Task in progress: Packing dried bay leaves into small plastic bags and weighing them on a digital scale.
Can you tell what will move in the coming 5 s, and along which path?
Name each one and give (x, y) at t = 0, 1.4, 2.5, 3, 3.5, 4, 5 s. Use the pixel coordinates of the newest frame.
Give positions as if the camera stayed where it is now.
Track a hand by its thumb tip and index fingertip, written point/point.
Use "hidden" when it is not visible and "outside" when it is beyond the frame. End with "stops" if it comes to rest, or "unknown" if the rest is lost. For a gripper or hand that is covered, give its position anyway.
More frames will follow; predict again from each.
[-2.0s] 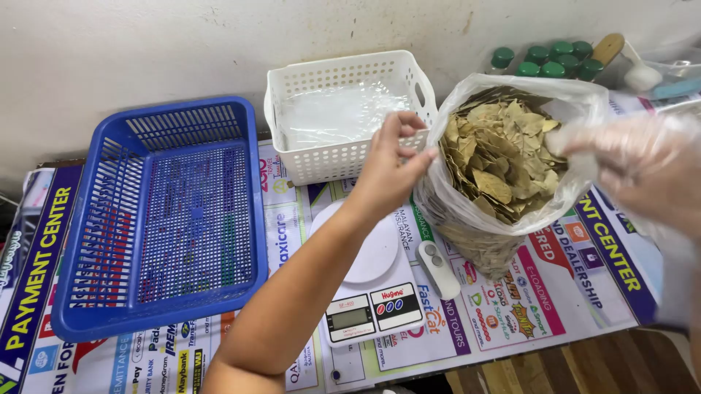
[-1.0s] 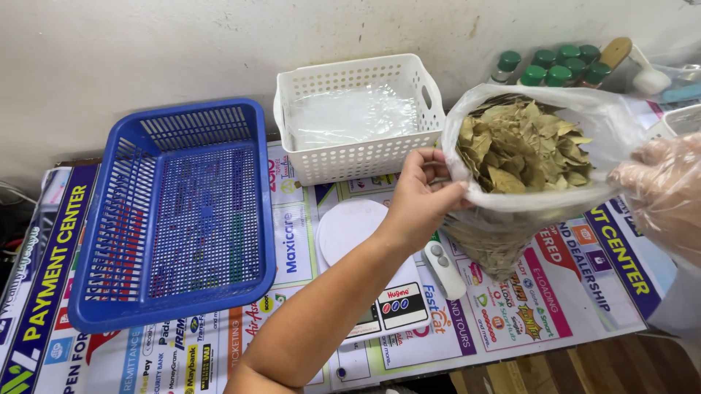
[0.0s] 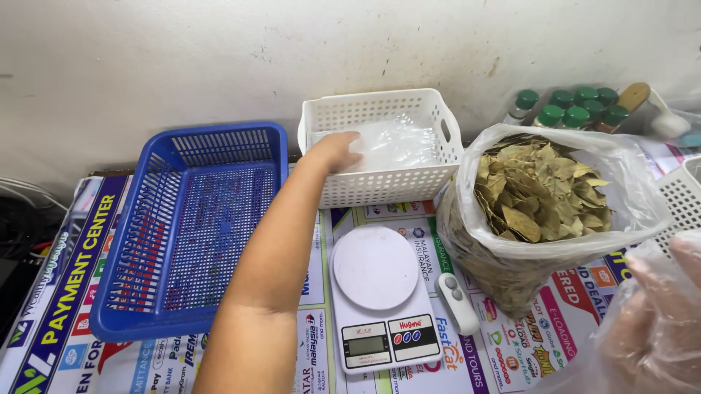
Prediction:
small clear plastic bag: hidden (370, 259) (386, 219) (411, 216) (416, 214) (434, 201) (482, 168)
small bunch of dried bay leaves: hidden hidden hidden hidden (551, 167) (532, 197) (603, 158)
left hand: (359, 157)/(358, 136) (348, 264)/(344, 262) (367, 232)/(361, 229) (395, 231)/(386, 226) (393, 222)/(388, 226) (405, 203)/(398, 202) (450, 178)/(439, 177)

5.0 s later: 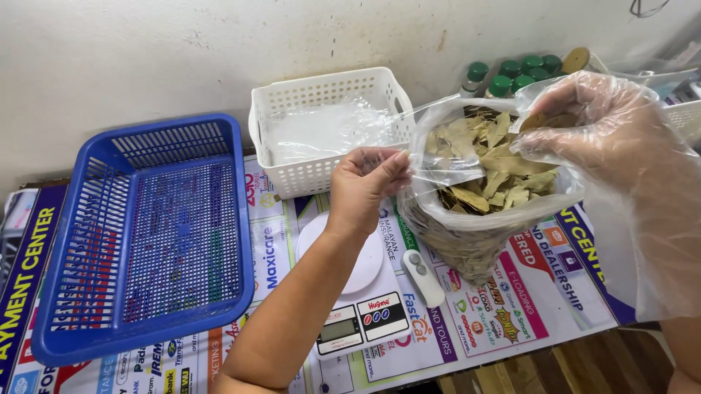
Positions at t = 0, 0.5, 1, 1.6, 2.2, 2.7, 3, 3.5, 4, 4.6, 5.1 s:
small clear plastic bag: (433, 144) (431, 154) (442, 153) (450, 150) (433, 161) (446, 174) (442, 178) (433, 177) (437, 183) (391, 179) (397, 179)
small bunch of dried bay leaves: (542, 126) (522, 118) (498, 126) (505, 127) (491, 104) (494, 138) (479, 137) hidden hidden hidden hidden
left hand: (402, 158)/(393, 158) (401, 162)/(389, 168) (412, 166)/(399, 165) (428, 160)/(409, 162) (408, 177)/(403, 176) (414, 180)/(416, 179) (413, 183)/(413, 183) (419, 181)/(415, 174) (411, 183)/(406, 172) (370, 180)/(364, 170) (379, 182)/(372, 172)
right hand: (522, 147)/(531, 118) (502, 144)/(517, 114) (486, 138)/(514, 119) (500, 142)/(522, 121) (504, 114)/(513, 104) (513, 147)/(513, 136) (490, 137)/(489, 130) (449, 153)/(451, 141) (476, 129)/(470, 141) (451, 159)/(449, 152) (460, 157)/(462, 150)

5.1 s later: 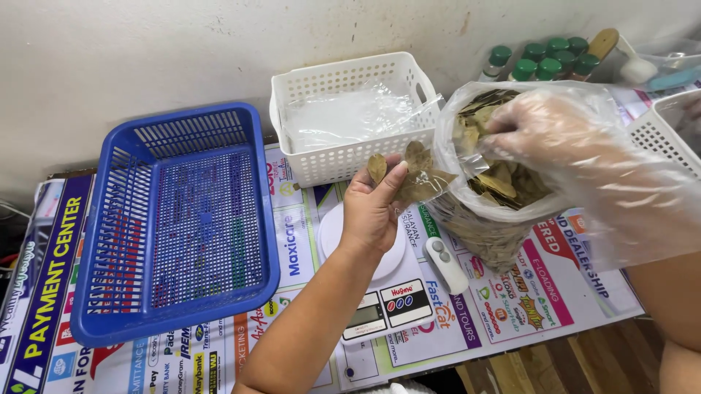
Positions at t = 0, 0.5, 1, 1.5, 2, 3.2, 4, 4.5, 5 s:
small clear plastic bag: (422, 164) (444, 164) (451, 166) (444, 165) (451, 155) (401, 173) (445, 150) (451, 155) (466, 145)
handful of dried bay leaves: hidden (533, 108) (536, 64) (530, 62) (482, 114) hidden hidden hidden hidden
handful of dried bay leaves: hidden hidden hidden hidden hidden hidden (530, 64) (493, 111) (509, 110)
left hand: (403, 168)/(395, 158) (423, 164)/(416, 155) (427, 170)/(425, 160) (421, 166)/(417, 158) (432, 161)/(423, 150) (391, 182)/(371, 160) (428, 166)/(406, 146) (437, 171)/(412, 149) (449, 162)/(425, 144)
right hand: (488, 140)/(489, 133) (524, 121)/(532, 119) (524, 82)/(540, 79) (520, 77)/(529, 63) (480, 132)/(492, 128) (492, 147)/(503, 126) (567, 50)/(557, 47) (494, 124)/(500, 130) (531, 104)/(532, 97)

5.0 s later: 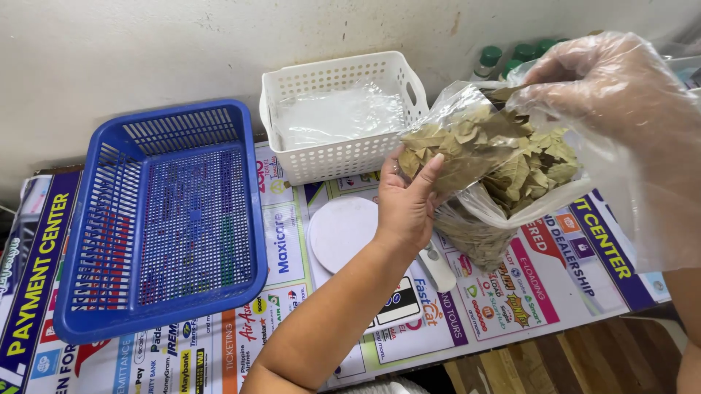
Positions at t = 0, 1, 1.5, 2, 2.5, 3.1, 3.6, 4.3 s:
small clear plastic bag: (455, 144) (436, 149) (438, 154) (399, 157) (395, 158) (444, 142) (447, 139) (450, 138)
handful of dried bay leaves: hidden hidden hidden hidden hidden hidden (533, 131) (542, 65)
left hand: (437, 161)/(414, 144) (422, 167)/(395, 148) (429, 170)/(405, 144) (390, 172)/(374, 149) (385, 171)/(372, 150) (424, 159)/(409, 140) stops
right hand: (516, 104)/(518, 97) (505, 102)/(510, 108) (466, 131)/(463, 121) (501, 176)/(508, 131) (517, 117)/(525, 99) (511, 161)/(501, 137) (535, 129)/(533, 120) (619, 55)/(574, 61)

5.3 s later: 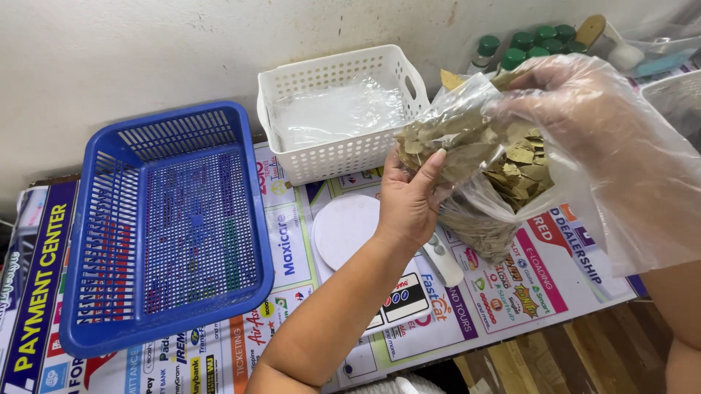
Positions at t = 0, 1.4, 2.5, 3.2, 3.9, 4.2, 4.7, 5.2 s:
small clear plastic bag: (451, 137) (393, 199) (330, 233) (335, 240) (366, 240) (367, 238) (311, 231) (306, 230)
left hand: (440, 156)/(422, 139) (399, 214)/(396, 181) (326, 251)/(314, 230) (329, 259)/(318, 239) (345, 251)/(342, 220) (346, 250)/(341, 220) (291, 259)/(269, 237) (287, 257)/(266, 232)
right hand: (492, 106)/(489, 99) (428, 196)/(439, 178) (403, 332)/(420, 346) (397, 331)/(396, 327) (381, 251)/(383, 226) (392, 239)/(394, 224) (414, 323)/(391, 309) (423, 302)/(422, 278)

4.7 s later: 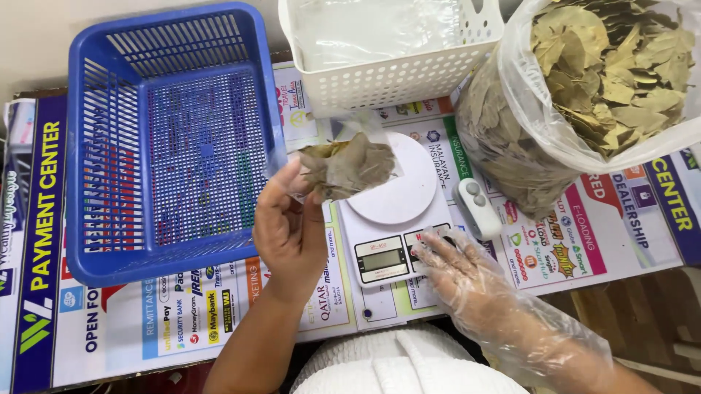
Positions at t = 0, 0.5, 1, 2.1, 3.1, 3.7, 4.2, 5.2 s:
small clear plastic bag: (345, 164) (338, 163) (323, 151) (330, 158) (391, 204) (390, 168) (381, 163) (380, 170)
small white handheld sealer: (479, 208) (479, 208) (471, 182) (457, 153) (457, 153) hidden hidden hidden
left hand: (316, 197)/(293, 169) (312, 193)/(289, 163) (297, 182)/(273, 150) (298, 183)/(281, 153) (400, 217)/(385, 204) (380, 216)/(323, 163) (402, 250)/(329, 170) (401, 243)/(326, 164)
right hand: (440, 272)/(418, 257) (459, 253)/(461, 228) (460, 201)/(474, 182) (408, 270)/(412, 249) (410, 208)/(407, 182) (405, 148)/(409, 131) (410, 128)/(419, 90) (399, 144)/(410, 99)

